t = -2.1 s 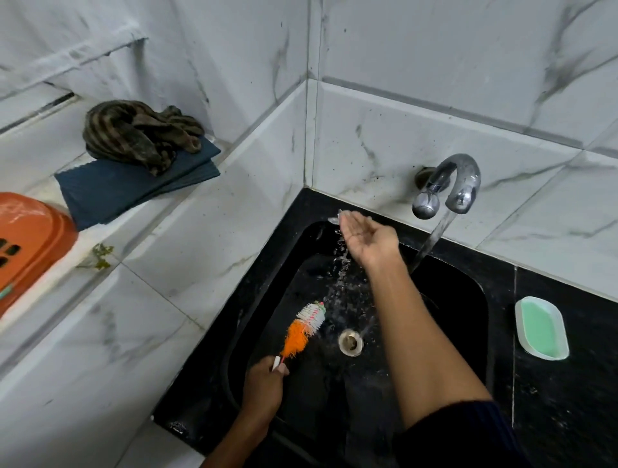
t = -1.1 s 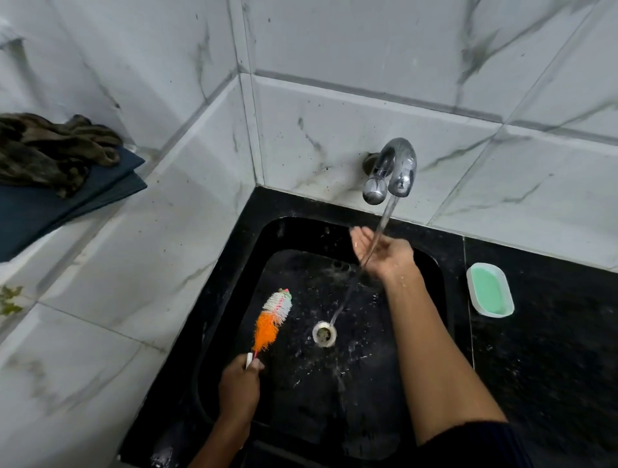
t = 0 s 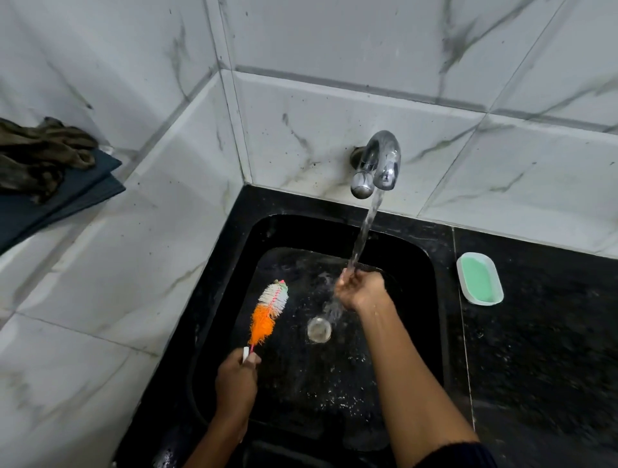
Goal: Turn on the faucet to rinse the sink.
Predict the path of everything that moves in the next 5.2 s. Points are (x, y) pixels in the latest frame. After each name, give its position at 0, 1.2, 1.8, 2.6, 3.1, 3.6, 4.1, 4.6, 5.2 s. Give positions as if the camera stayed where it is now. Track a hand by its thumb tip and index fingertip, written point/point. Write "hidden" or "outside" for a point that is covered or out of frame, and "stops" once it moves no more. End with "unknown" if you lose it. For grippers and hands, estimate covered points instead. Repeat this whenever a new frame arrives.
orange and white bottle brush: (262, 325) (239, 352) (235, 354) (234, 356) (237, 353) (238, 360) (214, 362) (207, 321) (217, 316)
left hand: (253, 359)/(259, 366) (226, 386)/(233, 397) (222, 391)/(229, 401) (221, 394)/(229, 403) (225, 391)/(233, 402) (222, 404)/(229, 418) (193, 410)/(201, 422) (175, 360)/(188, 350) (184, 352)/(195, 340)
right hand: (353, 276)/(349, 269) (264, 258)/(245, 262) (309, 242)/(293, 237) (333, 261)/(315, 257) (348, 294)/(348, 286) (260, 277)/(243, 282) (331, 278)/(337, 275) (304, 309)/(295, 301) (245, 374)/(239, 389)

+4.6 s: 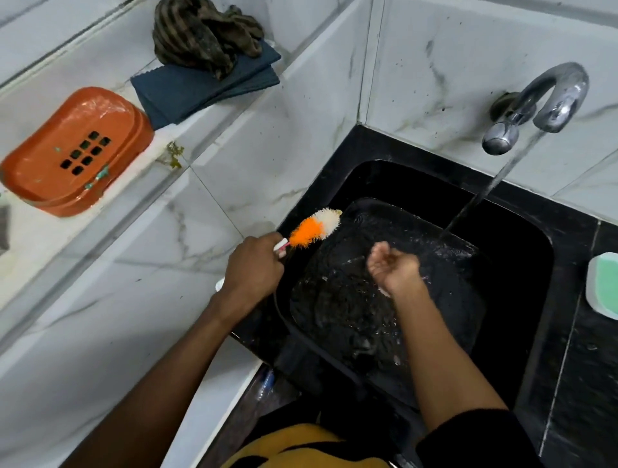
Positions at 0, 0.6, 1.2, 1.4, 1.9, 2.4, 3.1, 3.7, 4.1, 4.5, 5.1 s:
orange and white bottle brush: (304, 233) (313, 232) (325, 255) (328, 253) (340, 252) (343, 252) (356, 256) (361, 254) (362, 254) (353, 256) (340, 259)
left hand: (273, 256)/(284, 252) (280, 253)/(290, 246) (299, 268)/(301, 269) (302, 267)/(302, 270) (315, 264)/(315, 270) (318, 265)/(317, 269) (331, 268)/(335, 271) (331, 269)/(338, 274) (332, 268)/(338, 274) (323, 272)/(330, 276) (313, 277)/(315, 281)
right hand: (387, 256)/(381, 245) (320, 293)/(311, 304) (413, 251)/(414, 249) (348, 315)/(344, 329) (420, 245)/(424, 245) (416, 332)/(410, 340) (443, 338)/(432, 339) (419, 259)/(419, 251) (483, 292)/(486, 275) (421, 265)/(419, 257) (423, 263)/(421, 255)

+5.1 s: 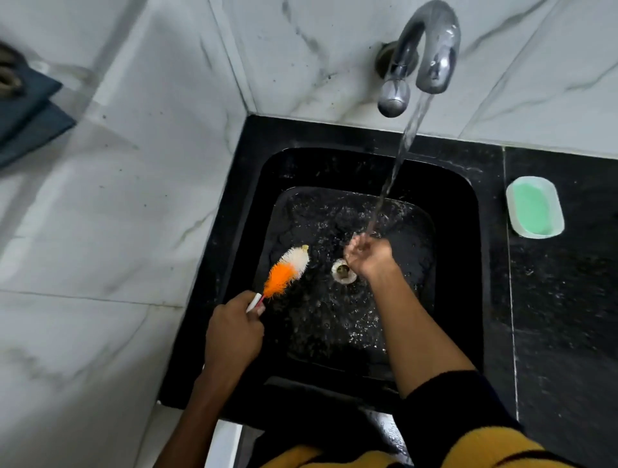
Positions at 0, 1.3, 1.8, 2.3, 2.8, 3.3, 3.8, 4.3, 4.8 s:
orange and white bottle brush: (278, 279) (256, 296) (268, 292) (277, 293) (285, 292) (281, 294) (273, 300) (262, 304) (251, 305)
left hand: (255, 311)/(259, 315) (230, 337)/(236, 338) (242, 327)/(248, 333) (252, 328)/(259, 331) (260, 329)/(269, 328) (256, 330)/(265, 331) (250, 334)/(255, 339) (239, 338)/(247, 341) (229, 340)/(236, 344)
right hand: (365, 243)/(360, 237) (312, 192)/(297, 184) (371, 245)/(364, 233) (384, 248)/(376, 240) (452, 248)/(448, 231) (357, 228)/(353, 222) (445, 297)/(446, 308) (366, 229)/(365, 226) (346, 286)/(340, 291)

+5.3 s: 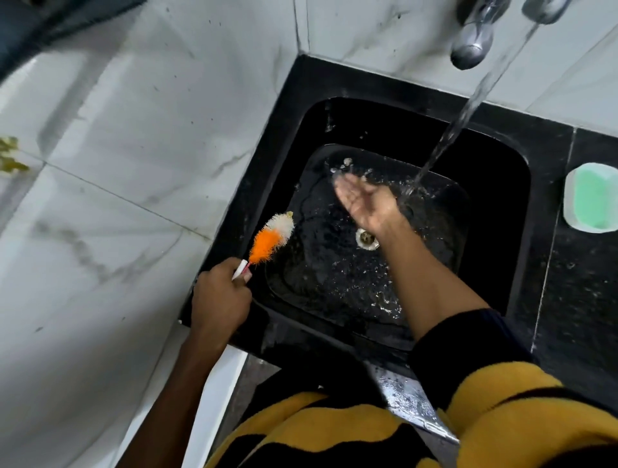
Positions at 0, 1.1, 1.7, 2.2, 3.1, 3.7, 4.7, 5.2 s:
orange and white bottle brush: (264, 245) (268, 242) (290, 237) (305, 236) (310, 231) (314, 230) (318, 220) (318, 221)
left hand: (239, 282)/(246, 282) (243, 276)/(249, 276) (264, 270)/(268, 274) (279, 264)/(284, 270) (284, 257)/(291, 261) (288, 257)/(293, 260) (293, 246)/(296, 251) (290, 251)/(296, 254)
right hand: (364, 186)/(346, 181) (391, 245)/(383, 248) (400, 301)/(396, 308) (397, 207)/(394, 198) (414, 206)/(422, 206) (396, 210)/(390, 202) (465, 37)/(454, 43) (475, 45)/(438, 60)

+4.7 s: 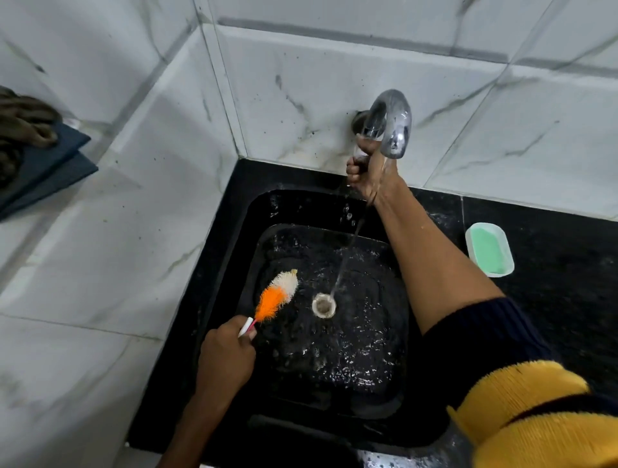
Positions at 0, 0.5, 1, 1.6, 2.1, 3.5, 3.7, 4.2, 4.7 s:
orange and white bottle brush: (269, 303) (269, 303) (275, 311) (273, 321) (276, 317) (262, 315) (258, 320) (259, 325) (256, 329)
left hand: (248, 333)/(251, 338) (245, 338)/(251, 340) (250, 342)/(254, 349) (249, 351)/(254, 359) (250, 347)/(257, 356) (238, 353)/(246, 356) (235, 357)/(242, 359) (235, 362)/(244, 363) (235, 361)/(241, 366)
right hand: (361, 148)/(354, 153) (368, 155)/(344, 166) (356, 239)/(342, 250) (352, 298)/(344, 299) (360, 265)/(353, 265) (343, 233)/(337, 238) (349, 251)/(352, 247) (354, 250)/(356, 243) (268, 242)/(251, 249)

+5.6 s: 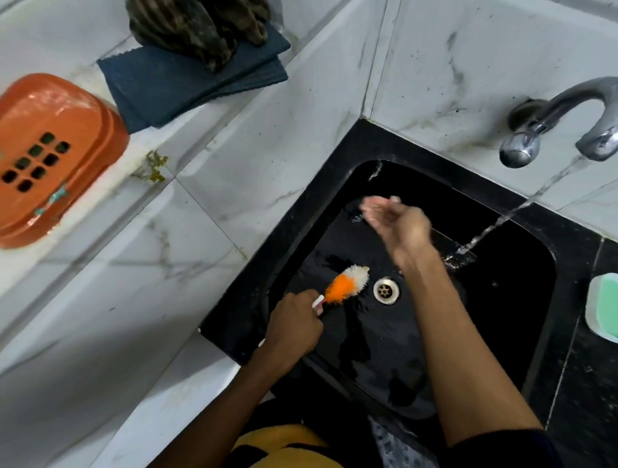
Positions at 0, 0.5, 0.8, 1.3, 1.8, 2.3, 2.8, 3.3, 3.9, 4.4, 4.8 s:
orange and white bottle brush: (339, 290) (345, 292) (347, 297) (348, 301) (334, 289) (324, 286) (327, 286) (322, 283) (329, 284) (332, 283) (334, 279)
left hand: (313, 305)/(314, 307) (318, 313)/(321, 313) (319, 318)/(324, 315) (321, 321)/(322, 324) (310, 306)/(311, 309) (302, 305)/(303, 309) (303, 305)/(306, 310) (297, 300)/(300, 306) (304, 305)/(307, 309) (307, 303)/(311, 308) (310, 296)/(312, 302)
right hand: (387, 208)/(374, 204) (453, 232)/(463, 228) (454, 233)/(463, 229) (334, 246)/(319, 248) (470, 240)/(478, 237) (399, 227)/(387, 221) (460, 252)/(464, 242) (432, 236)/(426, 224) (400, 311)/(388, 320) (437, 250)/(439, 245) (372, 341)/(365, 348)

